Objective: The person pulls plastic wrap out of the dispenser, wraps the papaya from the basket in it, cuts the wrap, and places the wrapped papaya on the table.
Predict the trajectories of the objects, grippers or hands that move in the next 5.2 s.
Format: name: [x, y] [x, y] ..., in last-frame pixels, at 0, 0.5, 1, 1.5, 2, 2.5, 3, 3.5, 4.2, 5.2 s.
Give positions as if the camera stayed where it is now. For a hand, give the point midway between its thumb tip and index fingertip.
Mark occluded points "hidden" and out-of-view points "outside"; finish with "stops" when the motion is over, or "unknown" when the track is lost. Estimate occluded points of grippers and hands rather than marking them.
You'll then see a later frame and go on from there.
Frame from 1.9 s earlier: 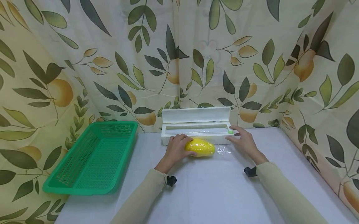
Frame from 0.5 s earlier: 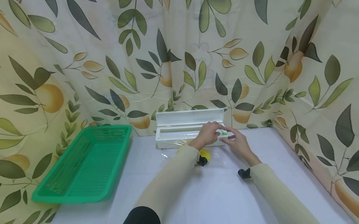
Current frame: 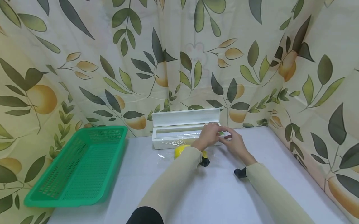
green sliding cutter: [221, 133] [220, 133] [220, 132] [219, 132] [208, 134] [207, 135] [184, 135] [157, 137] hidden hidden
left hand: [228, 133] [227, 133] [226, 135] [225, 135] [212, 136] [212, 135] [190, 135] [163, 138] [160, 138] [166, 138]

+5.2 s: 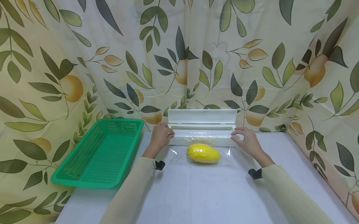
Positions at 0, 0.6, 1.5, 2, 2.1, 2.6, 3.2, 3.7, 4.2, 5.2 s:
yellow papaya: [204, 153] [204, 153] [204, 157] [204, 158] [204, 159] [204, 160] [205, 161] stops
clear plastic wrap sheet: [203, 145] [203, 144] [202, 148] [203, 152] [203, 154] [205, 158] [206, 160] [205, 160] [205, 161] [206, 164]
left hand: [180, 135] [179, 136] [178, 137] [178, 143] [177, 144] [178, 157] [179, 154] [179, 159] stops
right hand: [238, 136] [238, 137] [239, 137] [240, 142] [240, 144] [243, 154] [243, 156] [241, 160] [238, 164] [238, 165]

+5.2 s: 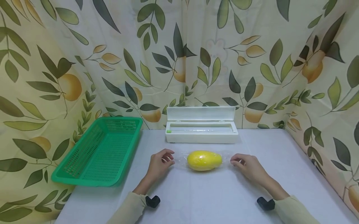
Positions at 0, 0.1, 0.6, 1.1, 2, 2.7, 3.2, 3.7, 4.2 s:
clear plastic wrap sheet: [204, 161] [203, 161] [203, 160] [203, 157] [203, 156] [204, 157] [206, 162] [205, 168] [205, 171]
left hand: [180, 157] [180, 157] [180, 157] [195, 156] [202, 155] [203, 158] [203, 159] [204, 161] [205, 164]
right hand: [236, 162] [237, 162] [238, 157] [226, 148] [212, 143] [208, 148] [211, 152] [216, 159] [216, 163]

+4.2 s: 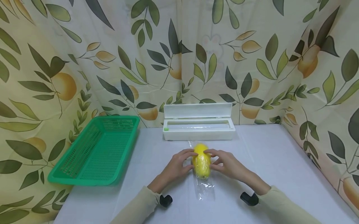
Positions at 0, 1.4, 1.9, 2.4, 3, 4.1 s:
clear plastic wrap sheet: [203, 168] [201, 167] [202, 162] stops
left hand: [202, 161] [204, 180] [203, 172] [204, 171] [205, 165] [206, 162]
right hand: [213, 160] [216, 183] [217, 172] [215, 171] [216, 166] [214, 163]

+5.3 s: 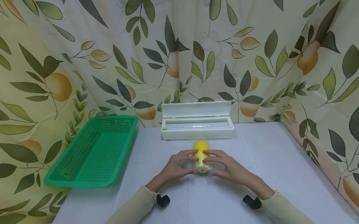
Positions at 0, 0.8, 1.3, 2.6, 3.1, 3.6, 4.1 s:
left hand: [204, 166] [204, 159] [205, 158] [206, 159] [204, 157] stops
right hand: [212, 168] [214, 162] [213, 159] [215, 162] [214, 161] stops

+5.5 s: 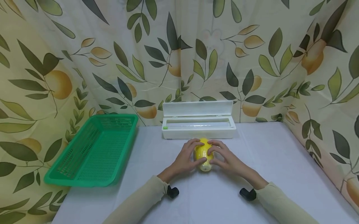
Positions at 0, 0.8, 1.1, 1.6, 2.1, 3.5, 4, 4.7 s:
left hand: [211, 152] [210, 149] [209, 147] [211, 147] [212, 149] [203, 159] [206, 163] [210, 162]
right hand: [215, 159] [217, 154] [221, 150] [223, 147] [225, 147] [218, 163] [214, 170] [215, 160]

